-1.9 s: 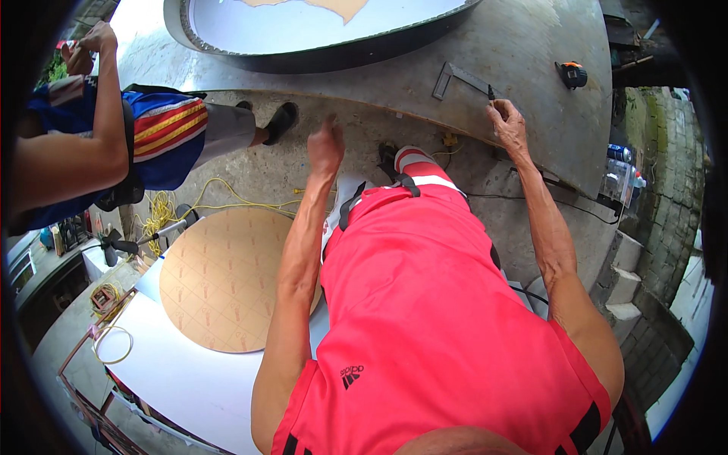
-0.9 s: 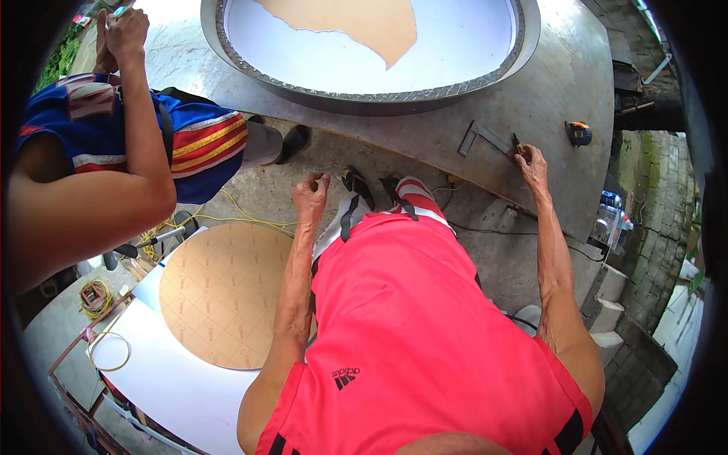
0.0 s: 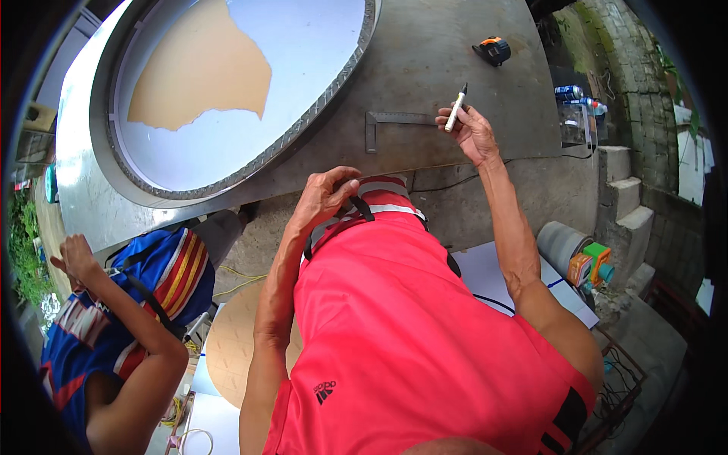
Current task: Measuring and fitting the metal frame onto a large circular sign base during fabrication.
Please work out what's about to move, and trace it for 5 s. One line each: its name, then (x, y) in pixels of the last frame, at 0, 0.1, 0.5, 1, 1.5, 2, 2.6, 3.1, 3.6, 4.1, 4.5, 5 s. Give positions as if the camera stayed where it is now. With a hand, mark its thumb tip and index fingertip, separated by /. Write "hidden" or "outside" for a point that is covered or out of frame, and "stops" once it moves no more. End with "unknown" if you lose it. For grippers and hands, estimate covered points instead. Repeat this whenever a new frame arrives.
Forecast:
white marker pen: (456, 108) (457, 110) (394, 107) (288, 185) (281, 264) (296, 277) (367, 299) (400, 312) (277, 344) (281, 333) (293, 331) (302, 324)
black marker cap: hidden hidden hidden hidden hidden hidden hidden hidden hidden (235, 327) (253, 326) (282, 320)
left hand: (356, 181)/(357, 174) (373, 166)/(374, 160) (397, 135)/(389, 119) (293, 188)/(294, 182) (286, 267)/(287, 254) (295, 282)/(305, 266) (369, 302)/(371, 287) (406, 314)/(402, 299) (281, 345)/(276, 330) (285, 334)/(276, 326) (295, 331)/(286, 323) (304, 324)/(298, 316)
right hand: (462, 109)/(453, 106) (465, 113)/(455, 109) (399, 120)/(390, 106) (303, 175)/(301, 176) (270, 178)/(272, 180) (305, 219)/(300, 214) (318, 259)/(311, 255) (311, 262)/(306, 261) (158, 272)/(160, 294) (224, 326)/(223, 326) (242, 326)/(242, 326) (268, 323)/(266, 320)

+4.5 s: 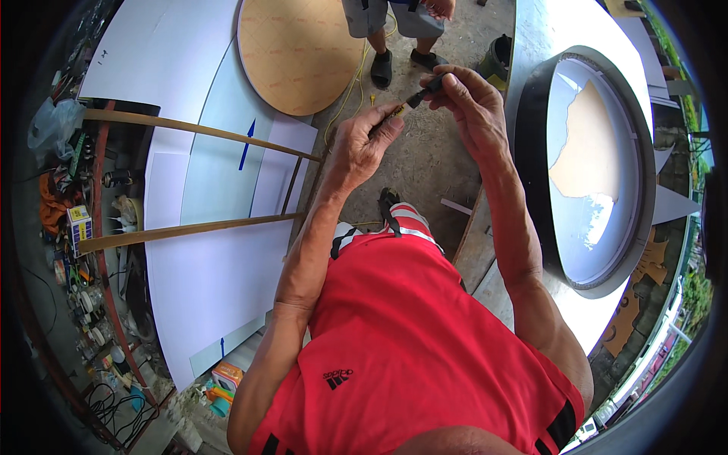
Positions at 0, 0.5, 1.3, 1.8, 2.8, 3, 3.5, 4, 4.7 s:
white marker pen: (395, 113) (395, 127) (331, 180) (292, 212) hidden hidden hidden hidden hidden
black marker cap: (436, 83) (416, 112) (338, 165) (289, 181) (508, 254) (507, 255) hidden hidden hidden
left hand: (402, 120)/(401, 108) (399, 131)/(397, 123) (325, 188)/(334, 182) (267, 219)/(270, 208) (370, 147)/(370, 141) (396, 125)/(396, 120) (442, 81)/(442, 80) (427, 65)/(423, 67) (439, 40)/(434, 41)
right hand: (453, 79)/(438, 70) (431, 102)/(422, 94) (346, 157)/(342, 148) (290, 185)/(286, 178) (502, 259)/(512, 253) (502, 257)/(512, 256) (503, 262)/(504, 266) (481, 284)/(481, 284) (561, 315)/(567, 315)

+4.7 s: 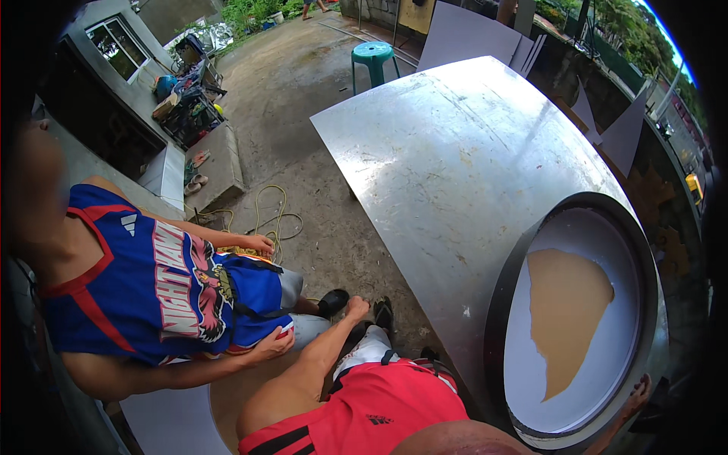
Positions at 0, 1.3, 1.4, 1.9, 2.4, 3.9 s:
left hand: (367, 301)/(363, 303) (266, 236)/(265, 241) (292, 217)/(293, 221) (275, 186)/(275, 189) (262, 152)/(262, 154) (313, 56)/(316, 56)
right hand: (644, 384)/(648, 375) (395, 158)/(411, 142) (395, 166)/(414, 150) (387, 143)/(397, 141) (320, 101)/(322, 102) (357, 57)/(357, 60)

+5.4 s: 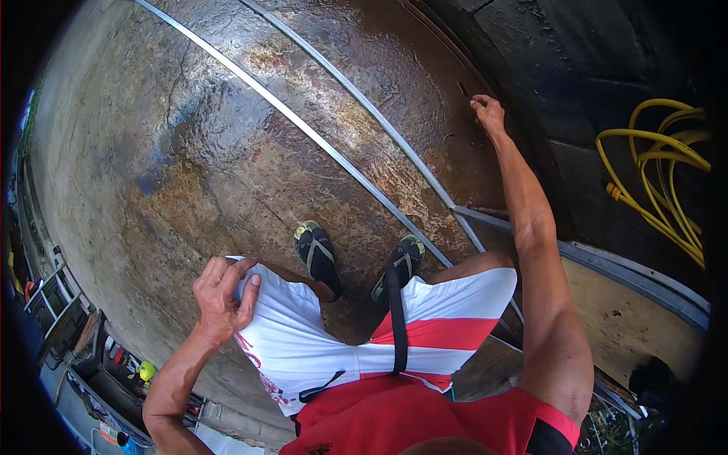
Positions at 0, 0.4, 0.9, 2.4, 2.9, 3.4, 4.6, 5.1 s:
small brown rectangular piece: (463, 89) (464, 86) (430, 89) hidden (651, 415) hidden hidden hidden
dark navy cloth: (656, 384) (656, 384) (656, 384) (671, 370) hidden hidden hidden hidden
left hand: (252, 278)/(251, 264) (254, 257)/(250, 244) (267, 246)/(267, 234) (662, 391)/(672, 368) (655, 405)/(659, 394) unknown
right hand: (473, 102)/(475, 99) (467, 91)/(471, 90) (433, 96)/(435, 98) (641, 424)/(639, 419) (646, 413)/(642, 410) unknown

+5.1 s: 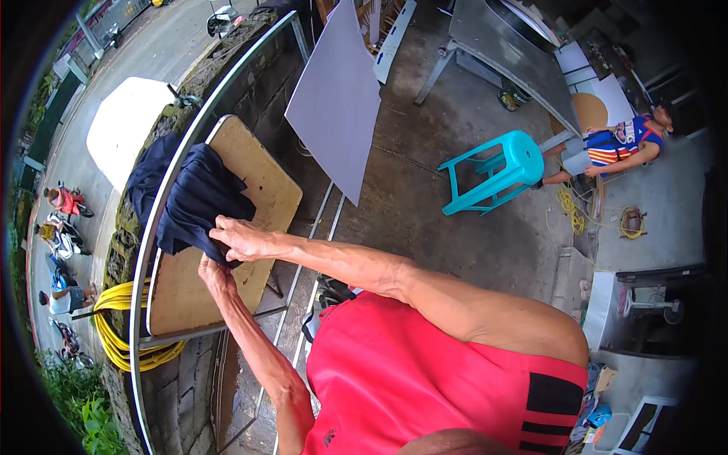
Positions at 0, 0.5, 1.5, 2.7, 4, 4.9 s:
small brown rectangular piece: hidden hidden (222, 235) (238, 211) (542, 270) (589, 247)
dark navy cloth: (202, 202) (195, 204) (196, 209) (204, 207) (242, 226) (242, 226)
left hand: (214, 245)/(215, 239) (214, 241)/(220, 235) (214, 242)/(216, 245) (209, 261)/(211, 260) (542, 268)/(541, 272) (592, 239)/(584, 245)
right hand: (231, 259)/(217, 238) (230, 247)/(220, 231) (223, 227)/(224, 222) (238, 203)/(243, 205) (550, 289)/(553, 279) (591, 249)/(589, 251)

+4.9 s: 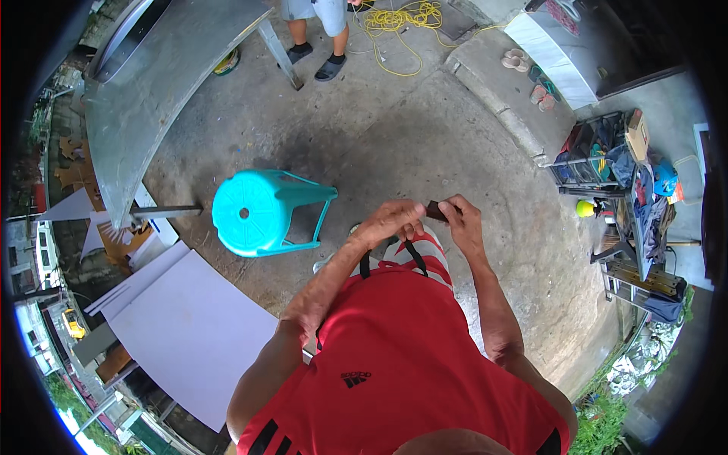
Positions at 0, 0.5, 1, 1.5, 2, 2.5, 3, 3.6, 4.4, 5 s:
small brown rectangular piece: (436, 210) (436, 68) (433, 4) outside hidden hidden hidden hidden hidden hidden
left hand: (421, 208)/(424, 217) (434, 66)/(432, 71) (439, 3)/(434, 10) outside outside outside outside outside outside outside
right hand: (442, 204)/(443, 207) (448, 71)/(443, 68) (435, 8)/outside outside outside outside outside outside outside outside

